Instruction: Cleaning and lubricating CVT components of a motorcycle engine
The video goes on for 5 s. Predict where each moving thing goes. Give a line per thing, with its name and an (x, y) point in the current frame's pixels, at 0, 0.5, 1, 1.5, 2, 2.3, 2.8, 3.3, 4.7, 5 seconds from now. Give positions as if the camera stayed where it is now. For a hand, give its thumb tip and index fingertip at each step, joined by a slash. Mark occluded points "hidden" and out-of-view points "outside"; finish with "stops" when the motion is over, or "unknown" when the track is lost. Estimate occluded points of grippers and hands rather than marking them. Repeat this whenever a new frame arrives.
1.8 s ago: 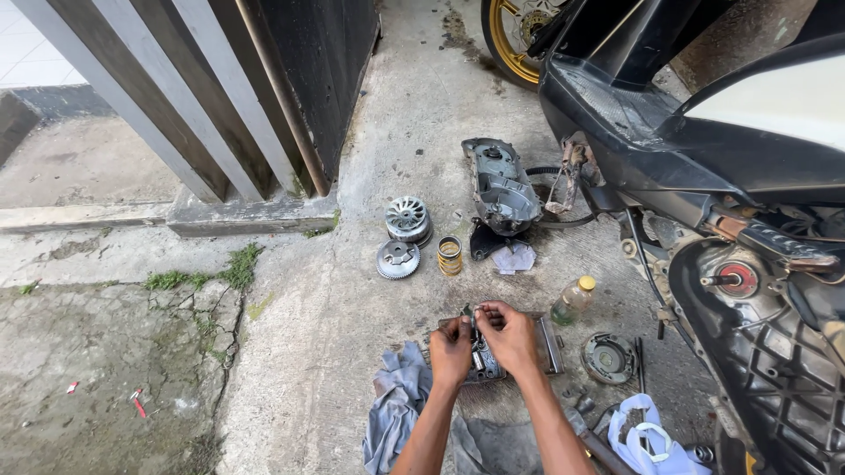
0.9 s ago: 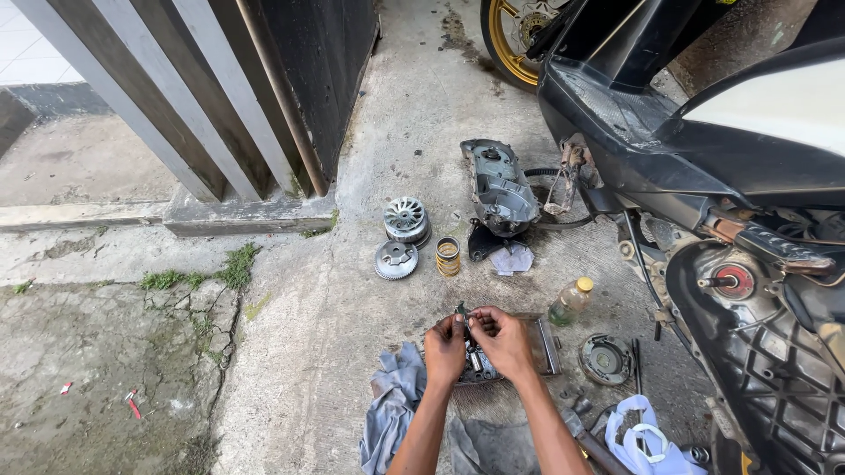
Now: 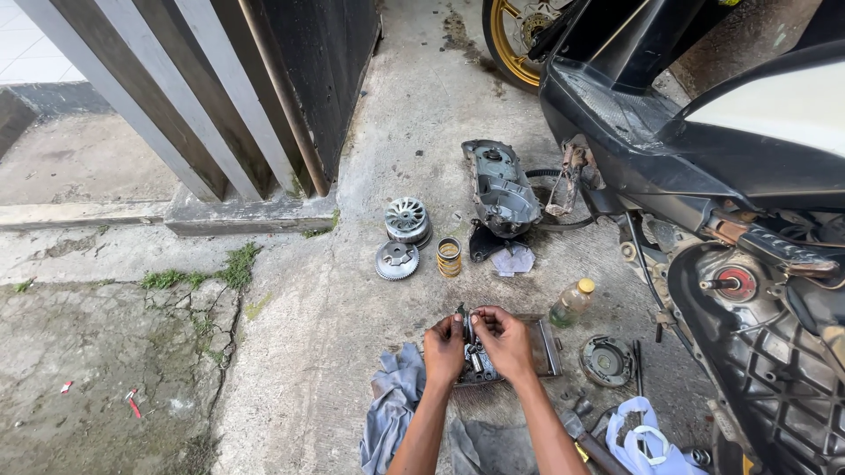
small folded strip of sandpaper: (471, 323) (468, 322) (465, 324) (471, 321) (484, 313) (502, 314) (489, 310) stops
left hand: (456, 319)/(470, 330) (459, 322)/(471, 329) (456, 322)/(468, 327) (460, 324)/(474, 332) (463, 326)/(472, 331) (468, 320)/(478, 332) (479, 336)/(477, 317) (458, 315)/(467, 308) stops
right hand: (474, 322)/(471, 316) (471, 326)/(468, 320) (469, 328)/(467, 322) (476, 320)/(473, 314) (486, 316)/(488, 304) (506, 311)/(507, 302) (490, 318)/(491, 308) (488, 320)/(489, 306) (485, 321)/(488, 309) (476, 325)/(476, 313)

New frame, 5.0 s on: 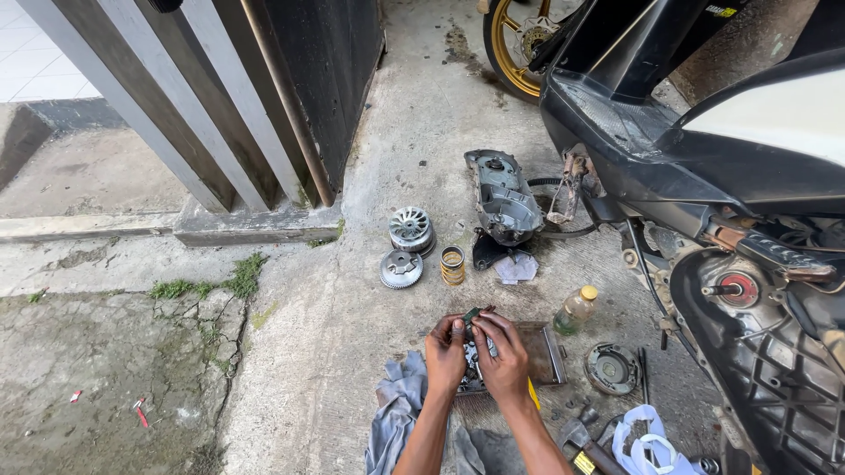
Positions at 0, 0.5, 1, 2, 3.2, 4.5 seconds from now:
right hand: (476, 331)/(475, 320) (475, 331)/(477, 319) (476, 331)/(477, 320) (503, 318)/(507, 306) (495, 324)/(497, 314) (476, 332)/(475, 322)

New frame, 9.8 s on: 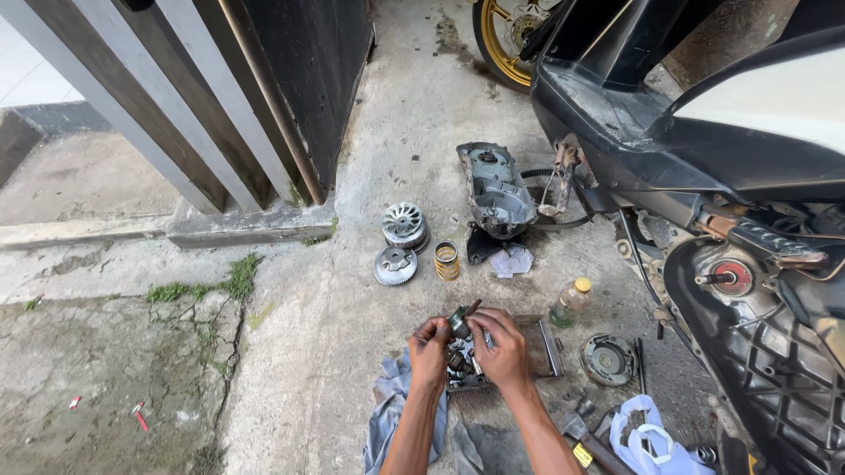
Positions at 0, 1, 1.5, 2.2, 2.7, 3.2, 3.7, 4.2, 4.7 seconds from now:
small folded strip of sandpaper: (473, 307) (496, 318) (524, 323) (530, 333) (461, 325) (462, 324) (464, 323) (468, 325) (470, 327)
left hand: (444, 322)/(454, 323) (445, 328)/(447, 323) (433, 317)/(451, 319) (446, 325)/(456, 331) stops
right hand: (471, 324)/(469, 317) (495, 331)/(497, 322) (523, 334)/(525, 324) (530, 335)/(532, 326) (460, 341)/(461, 332) (472, 343)/(460, 331) (477, 343)/(460, 330) (484, 340)/(466, 328) (484, 336)/(467, 330)

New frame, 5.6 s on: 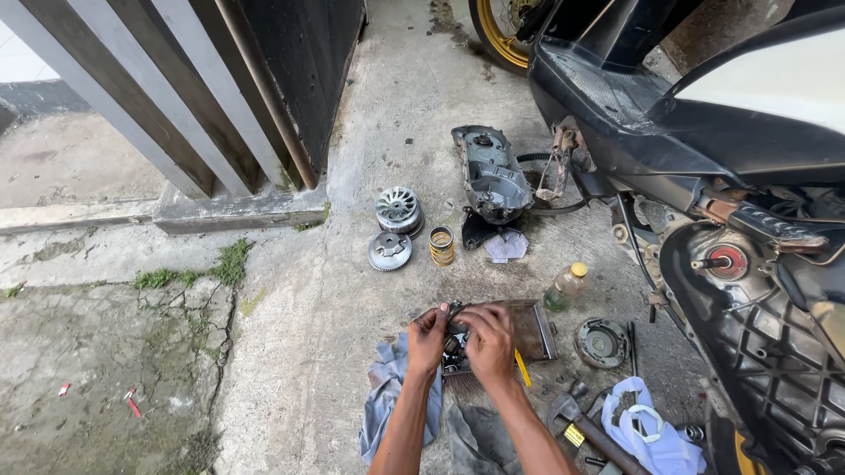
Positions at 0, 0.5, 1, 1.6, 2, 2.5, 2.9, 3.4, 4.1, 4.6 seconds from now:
small folded strip of sandpaper: (459, 310) (466, 307) (486, 305) (470, 309) (478, 306) (477, 304) (479, 301) (466, 313) stops
left hand: (445, 307)/(456, 318) (444, 308)/(455, 318) (450, 304)/(461, 307) (452, 308)/(461, 308) (449, 311)/(456, 309) (464, 310)/(465, 309) (469, 313)/(475, 308) (461, 313)/(463, 319) (460, 316)/(468, 327) (472, 327)/(465, 326)
right hand: (475, 322)/(457, 322) (479, 320)/(462, 315) (500, 307)/(498, 299) (484, 311)/(485, 302) (478, 310)/(483, 302) (471, 314)/(478, 304) (484, 304)/(489, 294) (471, 319)/(470, 313) stops

